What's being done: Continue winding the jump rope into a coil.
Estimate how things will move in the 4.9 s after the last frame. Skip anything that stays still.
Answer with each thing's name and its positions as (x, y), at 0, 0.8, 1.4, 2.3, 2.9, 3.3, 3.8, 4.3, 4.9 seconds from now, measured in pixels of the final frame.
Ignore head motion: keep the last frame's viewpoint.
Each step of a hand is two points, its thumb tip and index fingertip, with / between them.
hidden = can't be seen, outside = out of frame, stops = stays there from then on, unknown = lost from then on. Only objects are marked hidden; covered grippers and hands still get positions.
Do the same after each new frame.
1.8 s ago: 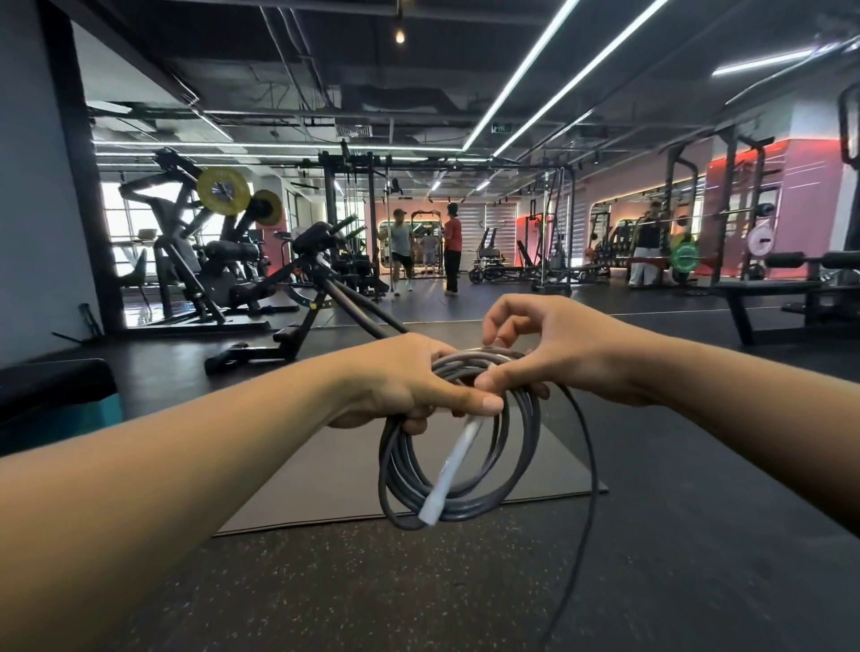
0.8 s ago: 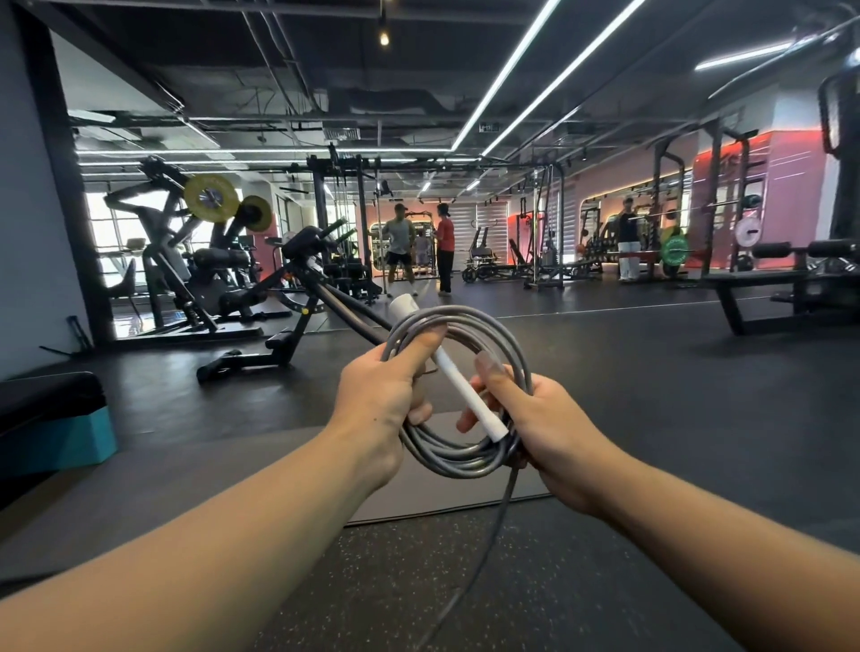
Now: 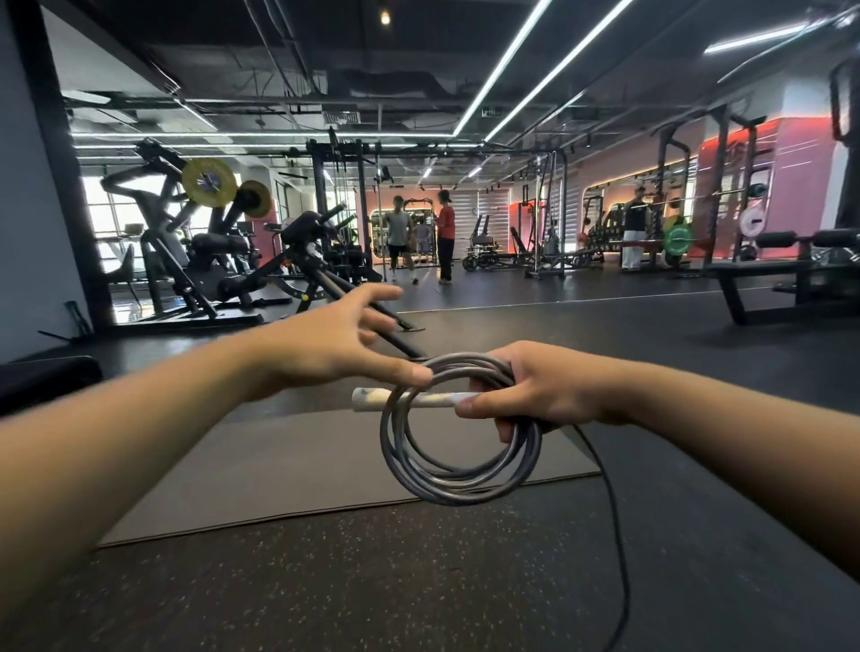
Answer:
gray jump rope with white handle: (460, 428) (382, 424) (412, 355) (427, 363) (443, 422) (461, 417) (428, 405) (439, 367) (389, 451)
left hand: (436, 388)/(412, 296) (403, 374)/(380, 405) (356, 317)/(384, 362) (448, 365)/(403, 259) (470, 407)/(438, 395) (487, 392)/(476, 371) (443, 349)/(440, 342) (437, 306)/(431, 302) (378, 398)/(365, 406)
right hand: (456, 407)/(484, 411) (488, 345)/(518, 367) (433, 364)/(425, 399) (467, 364)/(476, 375) (468, 382)/(484, 372) (450, 348)/(464, 325) (500, 292)/(497, 328) (516, 308)/(466, 337) (427, 389)/(413, 401)

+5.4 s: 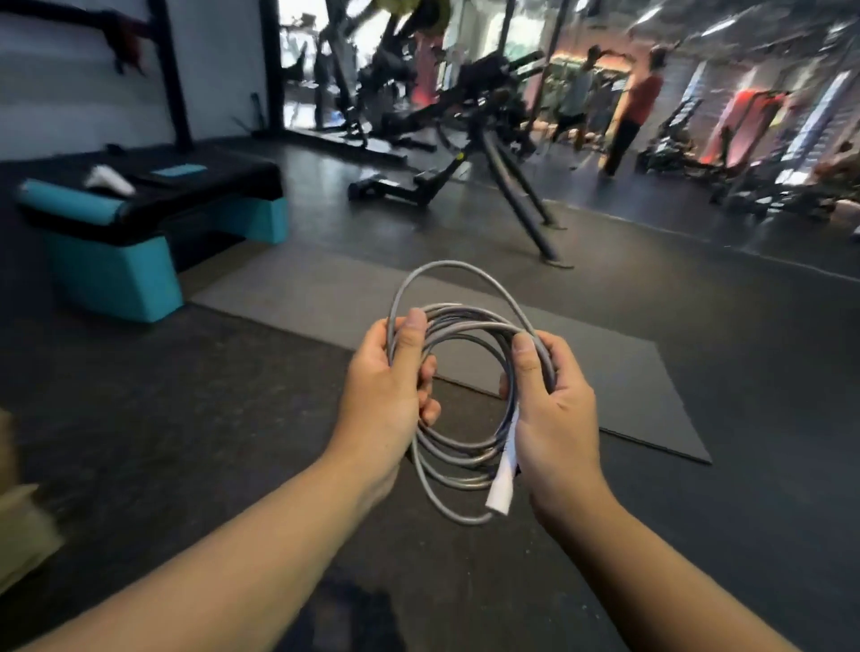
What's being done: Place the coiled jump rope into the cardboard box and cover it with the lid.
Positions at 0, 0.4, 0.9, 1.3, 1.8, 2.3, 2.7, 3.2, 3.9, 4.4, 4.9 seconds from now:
gray jump rope with white handle: (468, 397) hidden hidden hidden outside outside outside outside stops
brown cardboard box: (19, 524) (19, 524) (19, 524) (19, 524) (19, 524) (19, 524) (19, 524) (19, 524) outside outside outside
right hand: (521, 339)/(500, 348) outside unknown

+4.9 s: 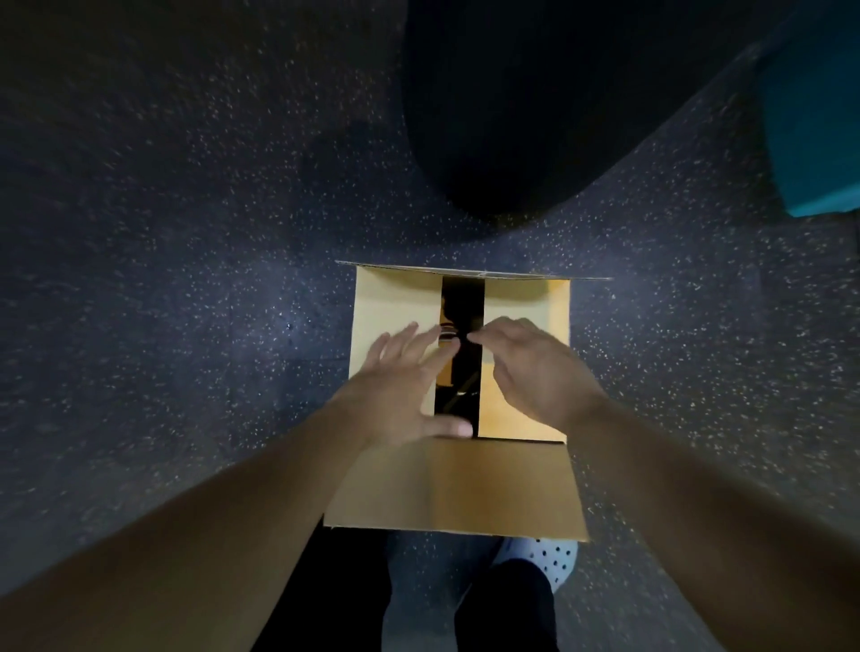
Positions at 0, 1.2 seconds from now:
left hand: (472, 440)/(460, 339) (432, 370)/(441, 327)
right hand: (502, 354)/(473, 320) (475, 372)/(476, 332)

